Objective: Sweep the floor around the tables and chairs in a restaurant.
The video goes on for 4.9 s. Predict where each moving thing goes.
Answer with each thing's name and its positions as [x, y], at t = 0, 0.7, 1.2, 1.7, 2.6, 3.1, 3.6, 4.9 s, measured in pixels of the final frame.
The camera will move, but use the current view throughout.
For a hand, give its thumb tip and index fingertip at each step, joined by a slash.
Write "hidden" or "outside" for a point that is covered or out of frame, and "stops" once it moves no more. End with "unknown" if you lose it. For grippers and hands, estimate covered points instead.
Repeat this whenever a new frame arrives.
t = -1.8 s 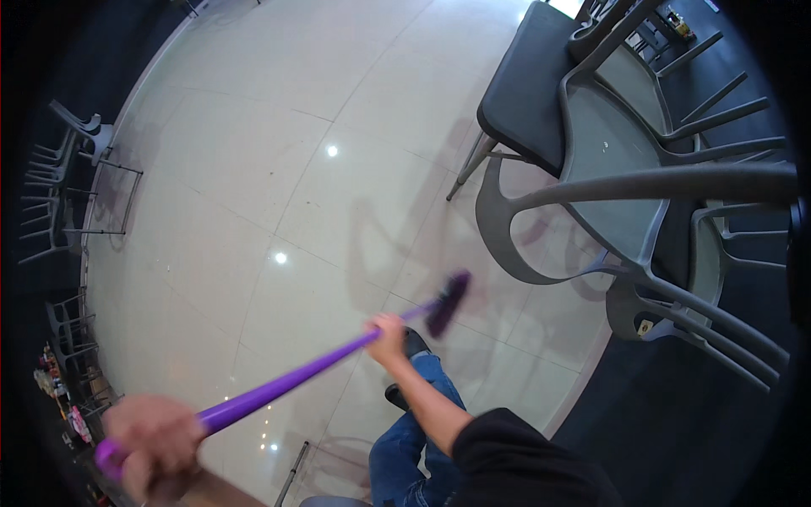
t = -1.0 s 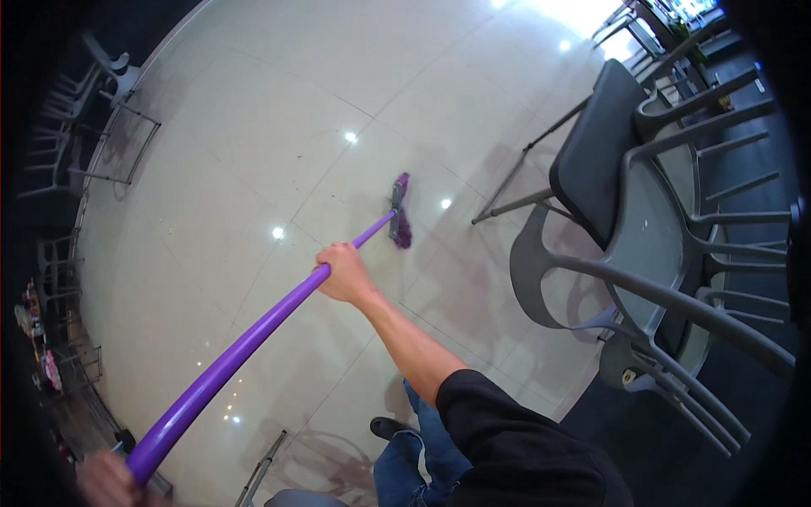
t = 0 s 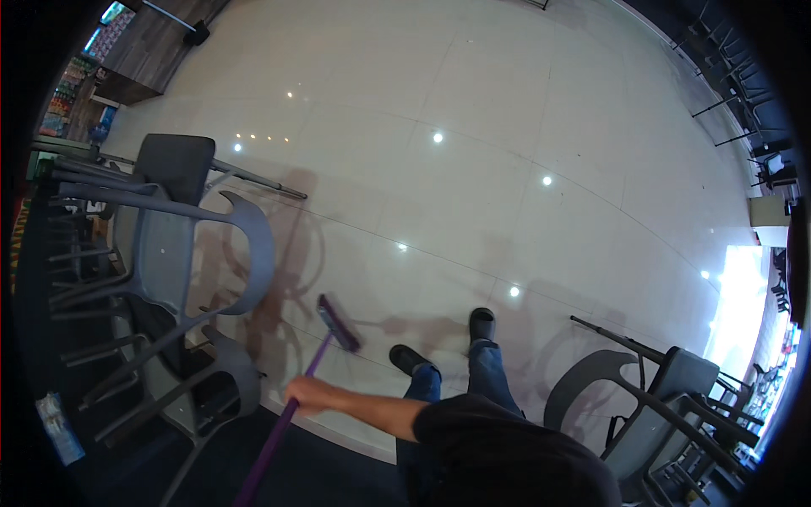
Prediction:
purple broom: [305, 380] [450, 355] [371, 274] [268, 206] [269, 100] [376, 54] [300, 39] outside
right hand: [301, 410]/[304, 404] [443, 361]/[445, 351] [397, 291]/[399, 279] [284, 269]/[287, 261] [281, 186]/[286, 179] [399, 128]/[408, 123] [319, 107]/[323, 101] [346, 9]/[350, 8]

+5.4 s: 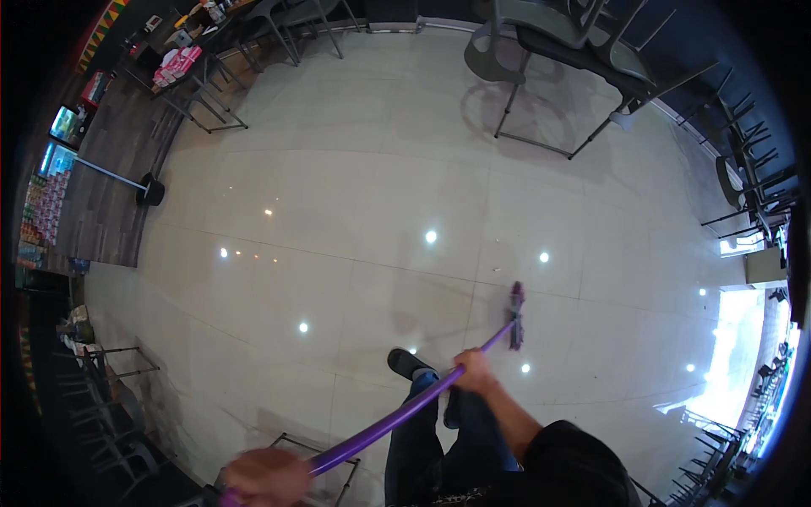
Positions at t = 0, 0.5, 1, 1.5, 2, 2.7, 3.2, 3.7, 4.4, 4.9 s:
purple broom: [450, 378] [354, 289] [447, 233] [449, 164] [432, 83] [589, 106] [459, 27] [468, 57] [436, 20] [438, 69]
left hand: outside [242, 410]/[244, 433] [90, 219]/[136, 249] [375, 59]/[361, 77] outside [568, 4]/[560, 6] outside [432, 39]/[431, 32] outside [386, 86]/[394, 80]
right hand: [447, 378]/[452, 370] [349, 319]/[350, 309] [429, 287]/[436, 281] [438, 219]/[444, 215] [395, 143]/[401, 140] [568, 166]/[573, 170] [436, 98]/[441, 98] [451, 75]/[454, 79] [420, 71]/[424, 73] [450, 94]/[451, 84]

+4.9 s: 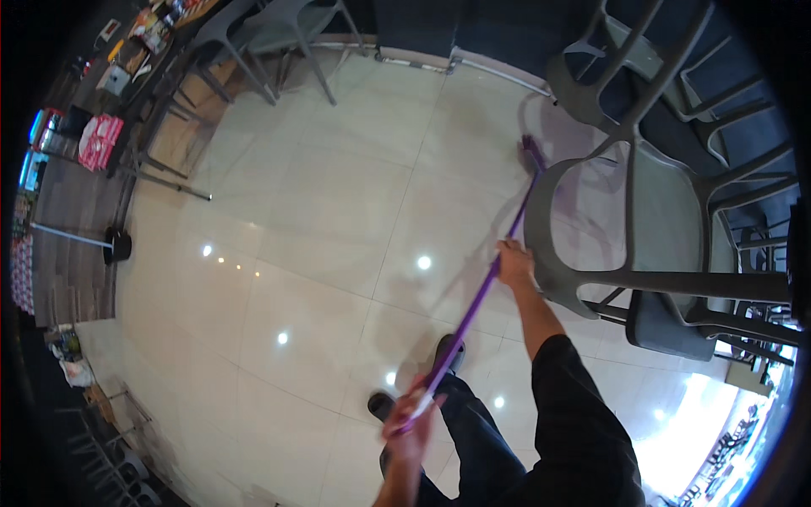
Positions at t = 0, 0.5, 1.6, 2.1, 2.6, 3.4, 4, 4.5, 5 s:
purple broom: [490, 275] [424, 409] [593, 469] [623, 466] [665, 435] outside [654, 501] [639, 505] outside
left hand: [398, 419]/[413, 398] outside unknown
right hand: [494, 268]/[501, 248] [406, 434]/[408, 426] [520, 431]/[530, 426] [564, 435]/[570, 433] [603, 384]/[605, 383] [524, 484]/[518, 488] [652, 449]/[649, 451] [634, 462]/[629, 466] [548, 499]/[543, 501]

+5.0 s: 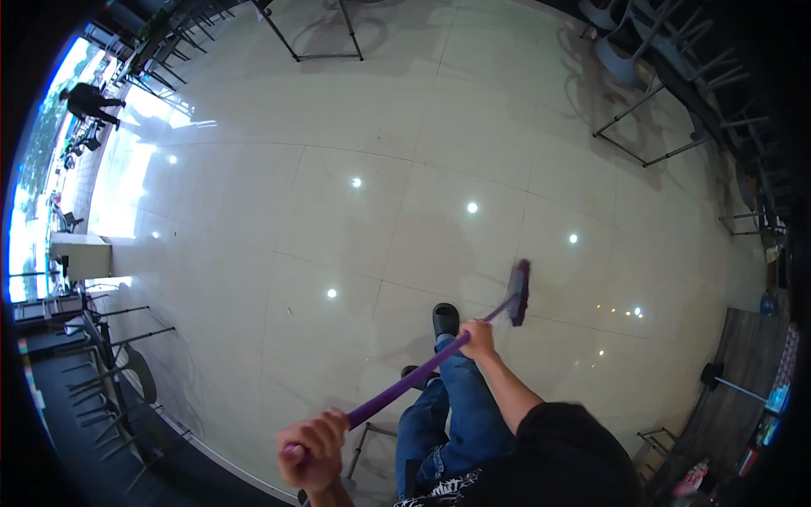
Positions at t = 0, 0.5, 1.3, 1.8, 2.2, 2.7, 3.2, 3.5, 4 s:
purple broom: [452, 347] [348, 310] [304, 172] [317, 136] [372, 95] [278, 84] [351, 58] [231, 64] [305, 29]
right hand: [454, 339]/[463, 339] [342, 334]/[350, 327] [320, 236]/[325, 226] [324, 190]/[325, 184] [384, 156]/[392, 145] [288, 141]/[293, 137] [385, 104]/[386, 101] [245, 125]/[247, 120] [343, 60]/[345, 58]

